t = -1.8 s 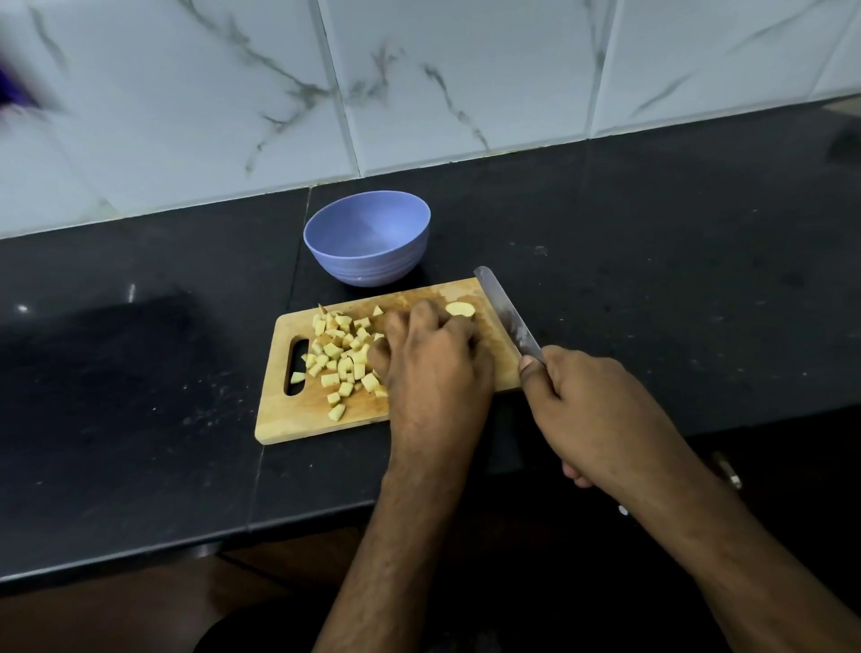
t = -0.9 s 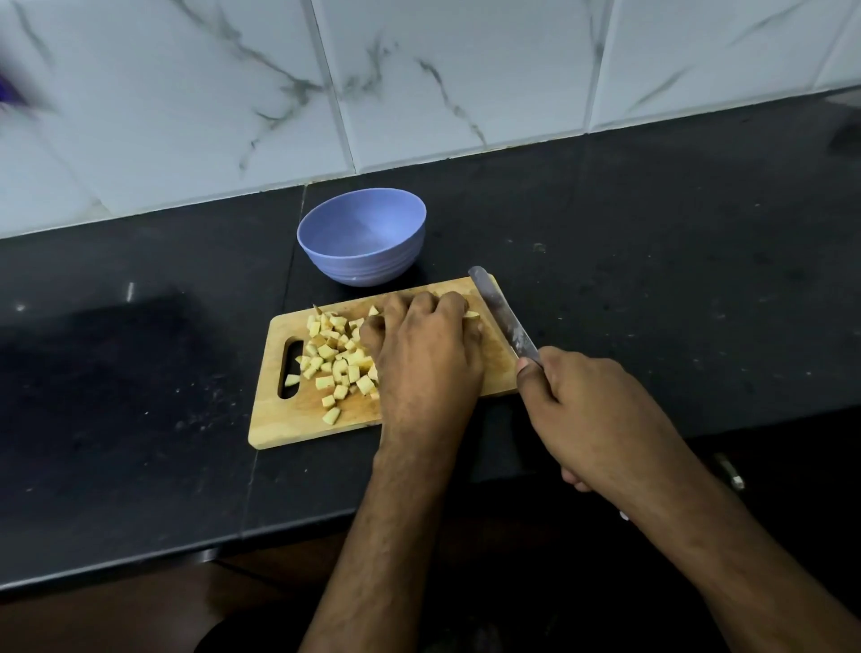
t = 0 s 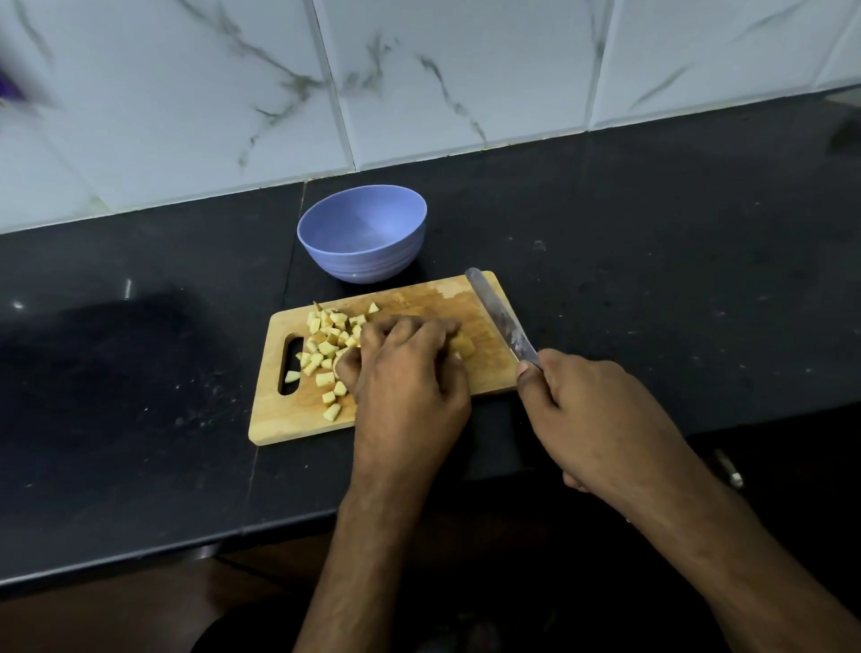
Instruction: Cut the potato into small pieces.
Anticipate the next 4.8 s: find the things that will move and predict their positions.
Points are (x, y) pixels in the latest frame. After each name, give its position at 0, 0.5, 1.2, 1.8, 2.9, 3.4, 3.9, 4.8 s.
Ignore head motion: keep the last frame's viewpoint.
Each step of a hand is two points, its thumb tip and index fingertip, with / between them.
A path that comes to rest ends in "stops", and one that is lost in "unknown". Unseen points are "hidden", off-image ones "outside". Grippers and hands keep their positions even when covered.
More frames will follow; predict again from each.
steel kitchen knife: (515, 338) (495, 374) (511, 399) (491, 383) (483, 392) (488, 390) (497, 418) (476, 401)
left hand: (458, 348)/(457, 315) (456, 344)/(456, 331) (448, 346)/(447, 338) (437, 349)/(448, 330) (425, 361)/(436, 351) (428, 361)/(438, 349) (432, 352)/(426, 336) (423, 362)/(431, 353)
right hand: (521, 350)/(530, 387) (501, 385)/(510, 405) (522, 412)/(535, 444) (495, 397)/(509, 427) (486, 399)/(505, 429) (498, 404)/(514, 432) (507, 427)/(540, 473) (479, 409)/(510, 449)

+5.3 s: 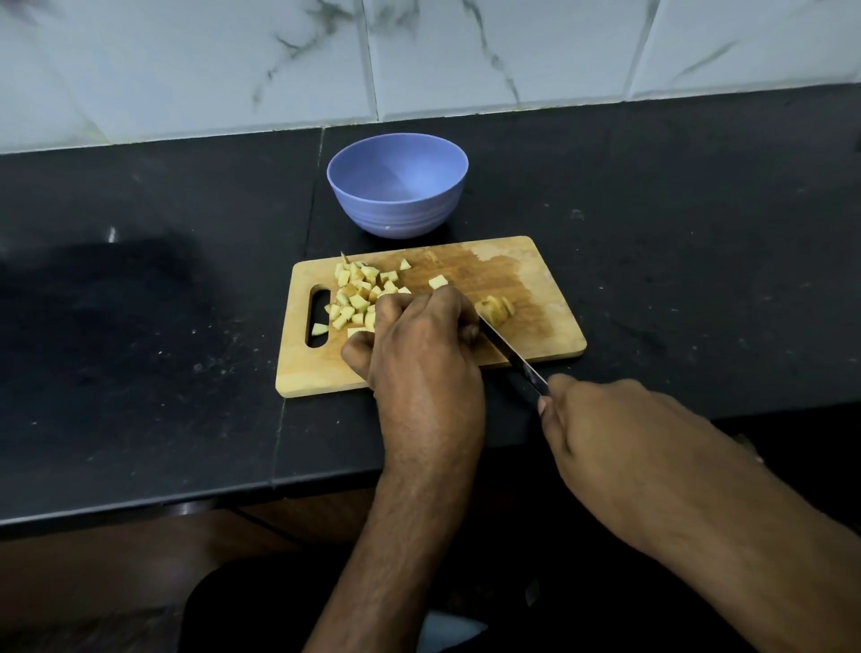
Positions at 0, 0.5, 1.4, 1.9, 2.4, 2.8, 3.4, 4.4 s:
steel kitchen knife: (527, 370) (540, 372) (523, 378) (554, 376) (518, 369) (515, 374) (539, 372) (555, 378)
left hand: (454, 327)/(471, 317) (454, 323)/(463, 312) (450, 325)/(459, 317) (456, 322)/(453, 313) (450, 323)/(453, 321) (446, 325)/(455, 317) (432, 324)/(434, 288) (460, 322)/(453, 313)
right hand: (536, 380)/(551, 412) (545, 383)/(574, 422) (525, 387)/(560, 435) (554, 393)/(598, 442) (530, 392)/(564, 432) (529, 401)/(553, 439) (543, 380)/(569, 420) (566, 391)/(603, 433)

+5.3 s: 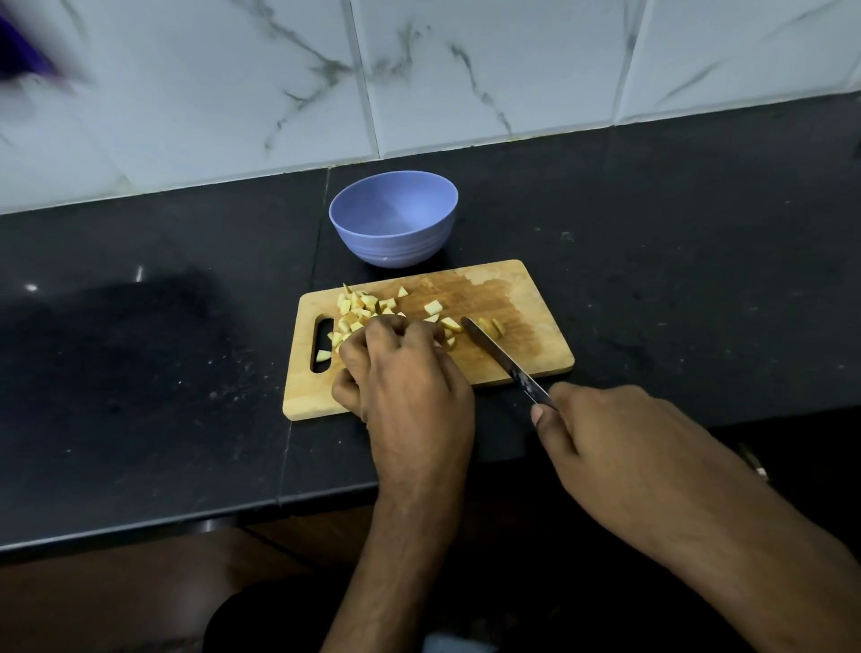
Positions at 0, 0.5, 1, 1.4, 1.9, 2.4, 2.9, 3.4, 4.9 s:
steel kitchen knife: (521, 378) (527, 372) (526, 367) (520, 383) (520, 375) (520, 385) (535, 347) (533, 342) (527, 355)
potato chunk with skin: (488, 329) (488, 329) (488, 329) (488, 329) (488, 329) (488, 329) (488, 329) (488, 329) (461, 334)
left hand: (434, 341)/(432, 328) (452, 322)/(448, 309) (476, 326)/(466, 329) (464, 338)/(462, 338) (468, 338)/(460, 334) (438, 332)/(444, 318) (490, 328)/(470, 321) (437, 312)/(435, 305) (454, 314)/(455, 299)
right hand: (526, 386)/(551, 421) (531, 381)/(541, 409) (529, 378)/(545, 408) (523, 393)/(541, 426) (526, 383)/(543, 413) (531, 396)/(539, 421) (534, 358)/(550, 385) (535, 351)/(549, 376) (531, 365)/(530, 383)

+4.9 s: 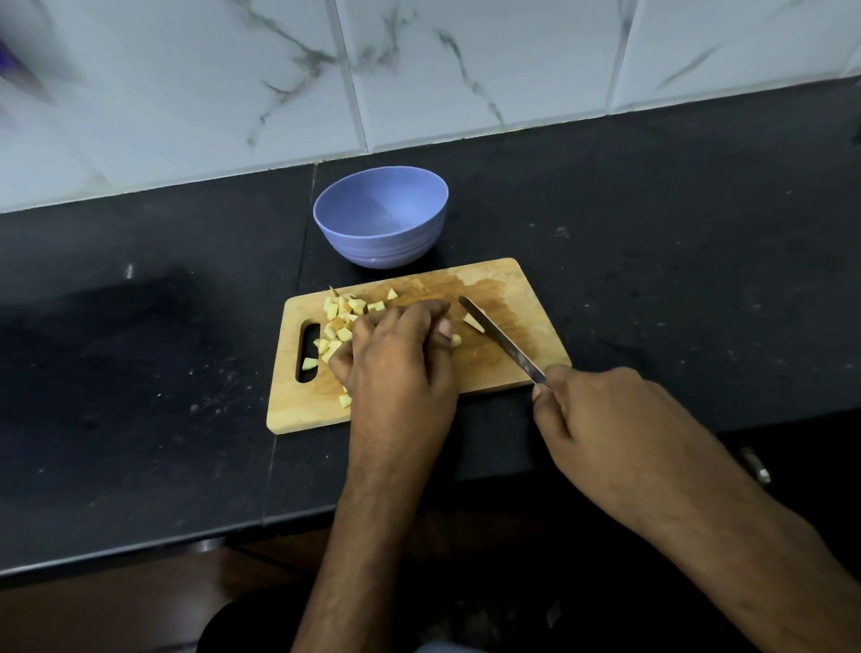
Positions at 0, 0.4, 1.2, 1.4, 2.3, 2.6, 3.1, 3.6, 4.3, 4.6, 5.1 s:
steel kitchen knife: (523, 361) (525, 363) (523, 371) (524, 379) (531, 391) (522, 398) (517, 398) (531, 421) (502, 407) (516, 422) (541, 403)
potato chunk with skin: (453, 338) (448, 342) (471, 341) (472, 342) (462, 354) (464, 352) (465, 350) (479, 317) stops
left hand: (445, 319)/(446, 302) (476, 352)/(450, 288) (479, 348)/(468, 323) (477, 345)/(471, 327) (485, 350)/(467, 329) (467, 354)/(458, 338) (466, 349)/(464, 331) (472, 356)/(456, 340) (451, 361)/(448, 359) (433, 357)/(430, 338) (461, 365)/(458, 346)
right hand: (527, 372)/(526, 389) (528, 371)/(527, 390) (530, 384)/(530, 402) (533, 387)/(541, 412) (542, 400)/(564, 440) (528, 408)/(563, 457) (521, 407)/(545, 447) (538, 429)/(582, 483) (508, 415)/(530, 446) (527, 425)/(565, 469) (550, 414)/(600, 466)

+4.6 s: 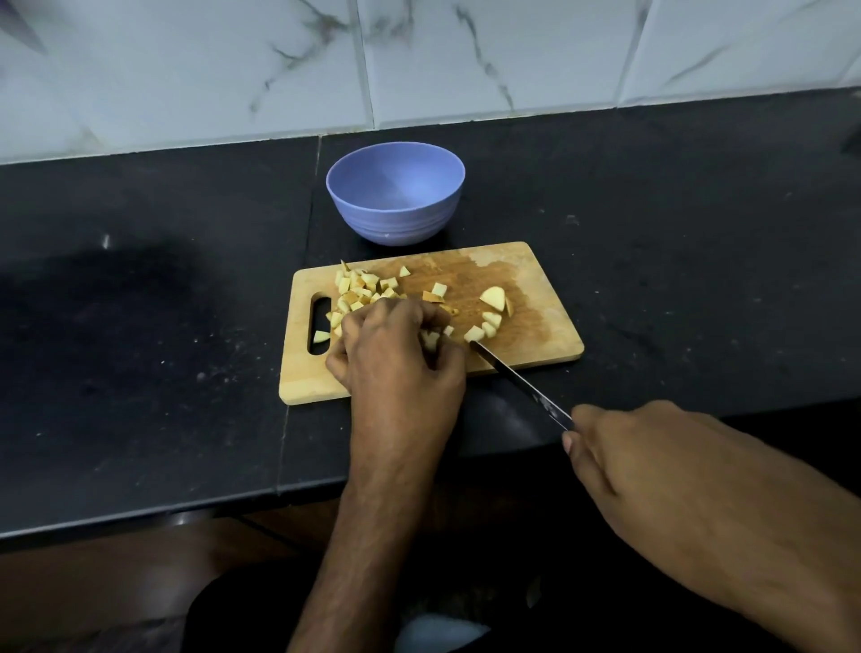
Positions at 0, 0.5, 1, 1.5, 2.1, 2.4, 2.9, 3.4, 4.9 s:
steel kitchen knife: (538, 397) (564, 379) (539, 369) (563, 368) (561, 372) (561, 366) (563, 353) (552, 366) (561, 326)
left hand: (450, 334)/(447, 315) (478, 342)/(475, 324) (472, 334)/(479, 309) (463, 307)/(457, 310) (458, 318)/(444, 298) (497, 326)/(456, 283) (506, 311)/(484, 306) (490, 324)/(478, 310) (499, 303)/(476, 271)
right hand: (550, 401)/(587, 444) (574, 390)/(621, 441) (545, 376)/(584, 417) (569, 383)/(607, 426) (567, 386)/(605, 431) (569, 381)/(600, 423) (564, 363)/(594, 405) (555, 375)/(573, 406) (561, 338)/(595, 376)

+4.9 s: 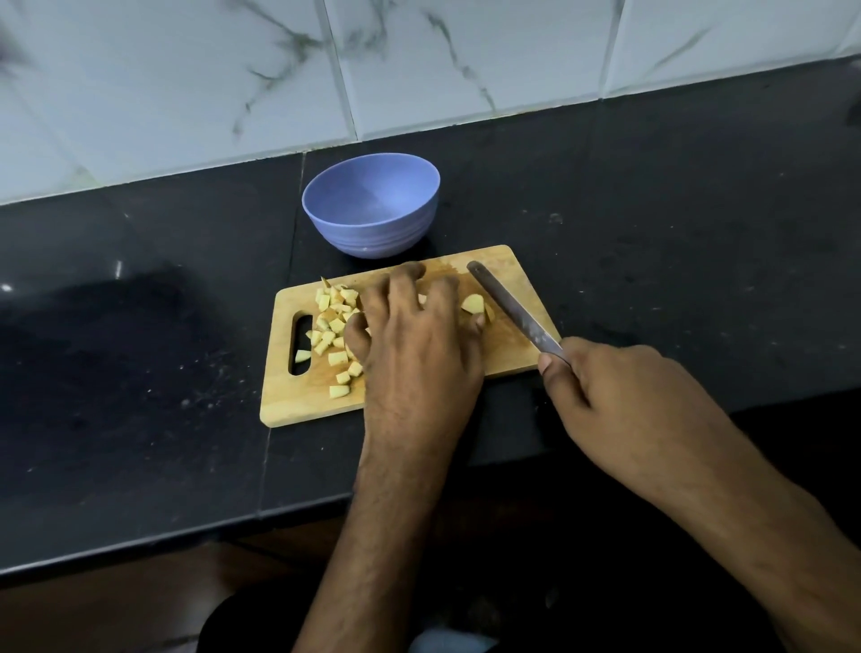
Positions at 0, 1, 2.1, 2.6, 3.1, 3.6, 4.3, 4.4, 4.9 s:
steel kitchen knife: (535, 333) (529, 356) (524, 366) (538, 383) (503, 381) (517, 394) (544, 365) (540, 365) (539, 343)
potato chunk with skin: (472, 304) (469, 320) (466, 324) (463, 330) (457, 330) hidden hidden hidden hidden
left hand: (476, 311)/(452, 280) (471, 319)/(462, 301) (468, 320)/(458, 301) (470, 337)/(457, 310) (455, 335)/(450, 308) (432, 331)/(428, 290) (497, 321)/(479, 287) (487, 317)/(473, 292) (433, 316)/(423, 297)
right hand: (537, 345)/(572, 383) (538, 365)/(548, 392) (533, 379)/(555, 422) (544, 391)/(578, 441) (507, 392)/(529, 429) (532, 419)/(558, 453) (551, 378)/(581, 420) (547, 375)/(575, 415) (542, 357)/(548, 384)

